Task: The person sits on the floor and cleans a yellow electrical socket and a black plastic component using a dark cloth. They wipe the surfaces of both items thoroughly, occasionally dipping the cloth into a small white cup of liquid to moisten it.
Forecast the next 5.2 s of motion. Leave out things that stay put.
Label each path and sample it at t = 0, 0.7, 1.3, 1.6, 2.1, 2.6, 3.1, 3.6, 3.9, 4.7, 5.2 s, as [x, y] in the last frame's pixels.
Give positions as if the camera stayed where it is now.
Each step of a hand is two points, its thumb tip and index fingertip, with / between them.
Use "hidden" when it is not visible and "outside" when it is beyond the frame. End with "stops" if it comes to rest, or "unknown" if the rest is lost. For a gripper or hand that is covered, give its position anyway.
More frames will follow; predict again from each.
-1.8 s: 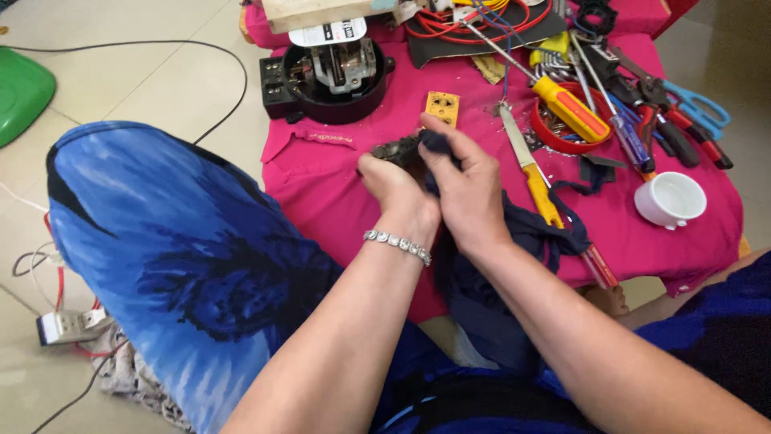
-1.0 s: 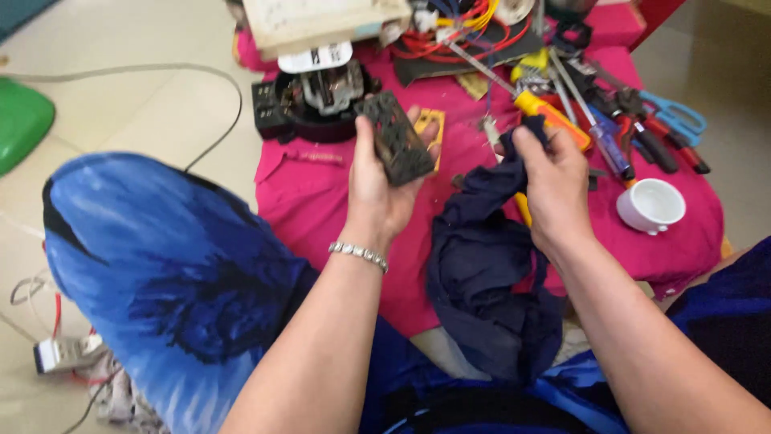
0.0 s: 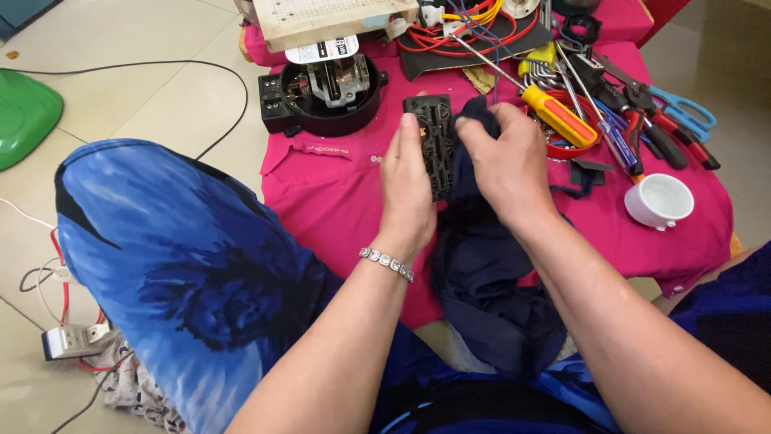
black plastic socket base: [432, 146] [444, 157] [422, 149] [422, 156] [410, 145] [419, 143] [417, 141] [422, 140] [422, 135] [428, 120] [417, 130]
dark navy cloth: [494, 268] [497, 270] [491, 277] [493, 287] [493, 274] [491, 274] [494, 267] [495, 269] [492, 289] [486, 271] [486, 288]
left hand: [403, 120]/[430, 122] [416, 128]/[439, 128] [391, 119]/[417, 122] [391, 123]/[418, 127] [375, 116]/[400, 117] [383, 120]/[404, 116] [381, 110]/[409, 103] [382, 108]/[424, 104] [394, 104]/[425, 106] [415, 128]/[430, 99] [402, 126]/[412, 97]
right hand: [461, 125]/[474, 133] [471, 130]/[475, 133] [453, 171]/[459, 173] [450, 178]/[455, 175] [465, 172]/[470, 171] [436, 168]/[446, 142] [467, 160]/[467, 155] [456, 162]/[466, 164] [429, 166]/[437, 160] [446, 114]/[467, 121] [423, 152]/[435, 141]

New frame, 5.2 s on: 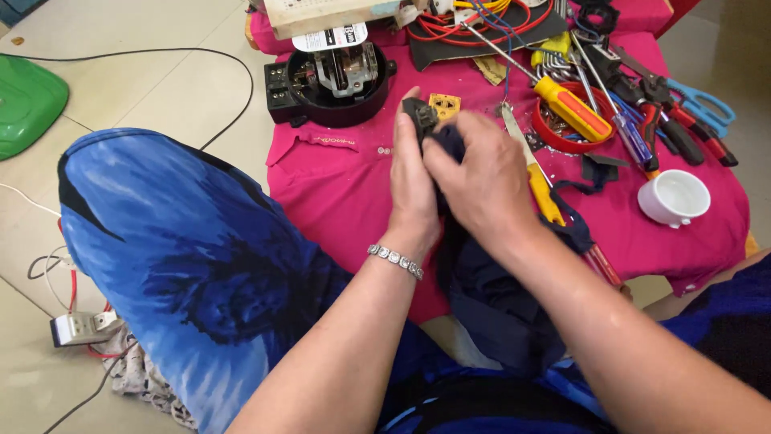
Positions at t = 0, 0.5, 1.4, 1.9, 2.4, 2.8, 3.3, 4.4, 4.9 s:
black plastic socket base: [420, 123] [450, 151] [478, 174] [469, 168] [452, 153] [439, 146] [453, 150] [417, 146] [380, 128]
dark navy cloth: [492, 287] [500, 253] [507, 263] [506, 261] [502, 263] [500, 268] [503, 261] [503, 286] [505, 260]
left hand: [405, 119]/[415, 89] [414, 112]/[464, 114] [461, 128]/[482, 152] [447, 121]/[481, 146] [417, 110]/[448, 132] [407, 112]/[433, 128] [422, 112]/[448, 128] [383, 129]/[404, 120] [334, 116]/[366, 101]
right hand: [426, 146]/[439, 135] [508, 97]/[509, 88] [488, 120]/[490, 105] [517, 126]/[518, 113] [486, 147]/[494, 137] [461, 158]/[466, 149] [488, 116]/[490, 104] [458, 173]/[460, 160] [528, 144]/[532, 137]

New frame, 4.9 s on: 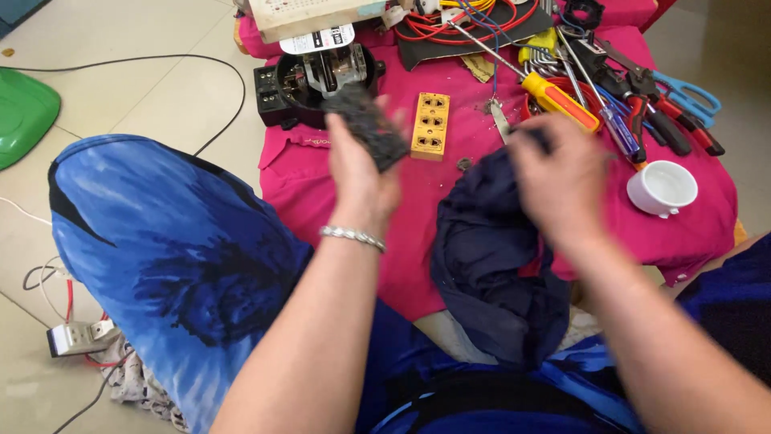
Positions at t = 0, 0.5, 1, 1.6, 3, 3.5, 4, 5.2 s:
black plastic socket base: [366, 127] [367, 158] [365, 168] stops
dark navy cloth: [494, 256] [499, 237] [498, 259] [498, 250] [540, 235] [543, 237] [532, 244] [538, 251]
yellow electrical socket: [430, 125] [430, 125] [430, 125] [430, 125] [445, 135] [427, 161] [435, 155] [452, 168]
left hand: [322, 115]/[354, 101] [349, 135]/[346, 135] [500, 156]/[488, 134] [466, 142]/[463, 142] [462, 170]/[446, 142] [499, 163]/[489, 156] [429, 188]/[405, 164] [454, 204]/[431, 173]
right hand: [513, 140]/[518, 133] [595, 107]/[589, 92] [502, 140]/[507, 108] [486, 139]/[486, 120] [550, 132]/[558, 110] [572, 124]/[569, 98] [527, 145]/[523, 126] [454, 171]/[458, 167]

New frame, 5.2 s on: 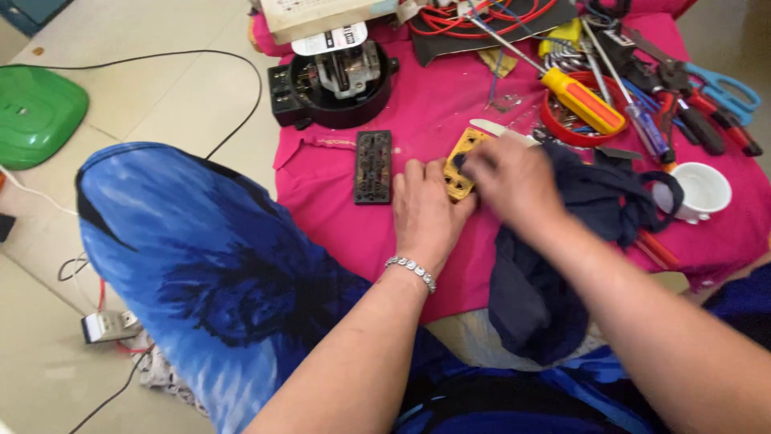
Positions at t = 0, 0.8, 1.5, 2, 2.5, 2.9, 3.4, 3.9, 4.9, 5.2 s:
right hand: [469, 164]/[473, 159] [468, 142]/[471, 139] [468, 172]/[469, 165] [463, 170]/[466, 163] [459, 156]/[460, 147] [462, 156]/[466, 148] [458, 150]/[460, 141] [452, 160]/[457, 153] [460, 178]/[463, 170] [502, 139]/[509, 142]

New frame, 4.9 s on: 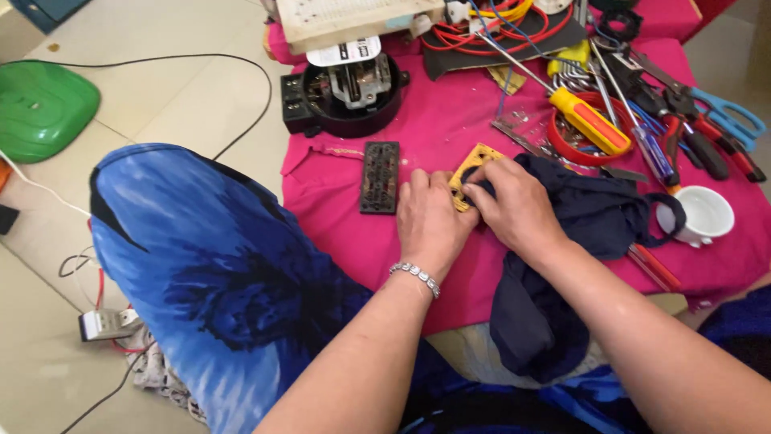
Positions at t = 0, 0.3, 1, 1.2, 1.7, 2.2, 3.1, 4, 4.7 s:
left hand: [467, 210]/[448, 184] [482, 211]/[457, 169] [486, 213]/[461, 175] [482, 211]/[458, 175] [485, 213]/[460, 176] [484, 214]/[459, 178] [480, 210]/[455, 173] [471, 207]/[449, 171] [470, 207]/[450, 180]
right hand: [468, 191]/[472, 183] [511, 154]/[518, 157] [486, 149]/[490, 143] [502, 157]/[508, 150] [489, 150]/[494, 145] [488, 148]/[492, 142] [486, 164]/[490, 160] [469, 177]/[475, 173] [456, 178]/[458, 172]

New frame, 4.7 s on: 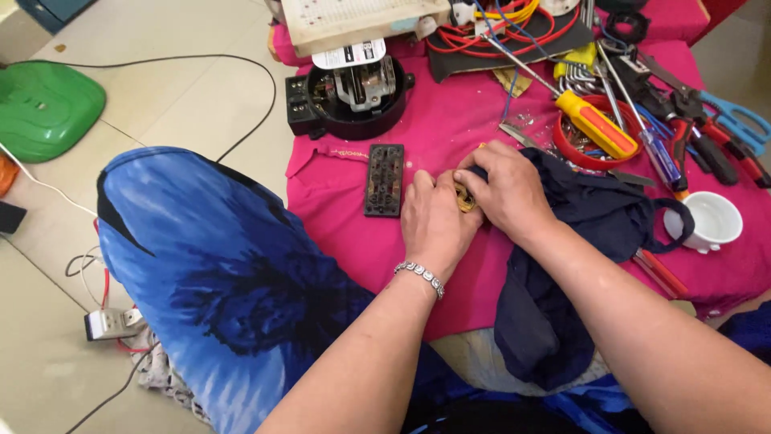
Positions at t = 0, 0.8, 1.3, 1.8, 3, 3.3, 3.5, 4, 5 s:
dark navy cloth: [560, 263] [566, 250] [566, 244] [563, 239] [562, 250] [563, 254] [566, 240] [560, 252] [558, 251]
yellow electrical socket: [470, 188] [477, 168] [483, 162] [474, 168] [468, 185] [470, 185] [483, 161] [470, 182] [470, 172]
left hand: [473, 207]/[453, 180] [464, 216]/[443, 162] [468, 213]/[447, 151] [463, 211]/[440, 149] [475, 213]/[445, 144] [479, 214]/[449, 144] [466, 207]/[446, 146] [479, 210]/[446, 155] [471, 211]/[451, 188]
right hand: [459, 178]/[461, 171] [452, 191]/[456, 190] [450, 193]/[453, 187] [452, 199]/[454, 193] [463, 171]/[467, 168] [465, 166]/[471, 164] [453, 192]/[457, 188] [465, 161]/[466, 151] [461, 183]/[462, 175]

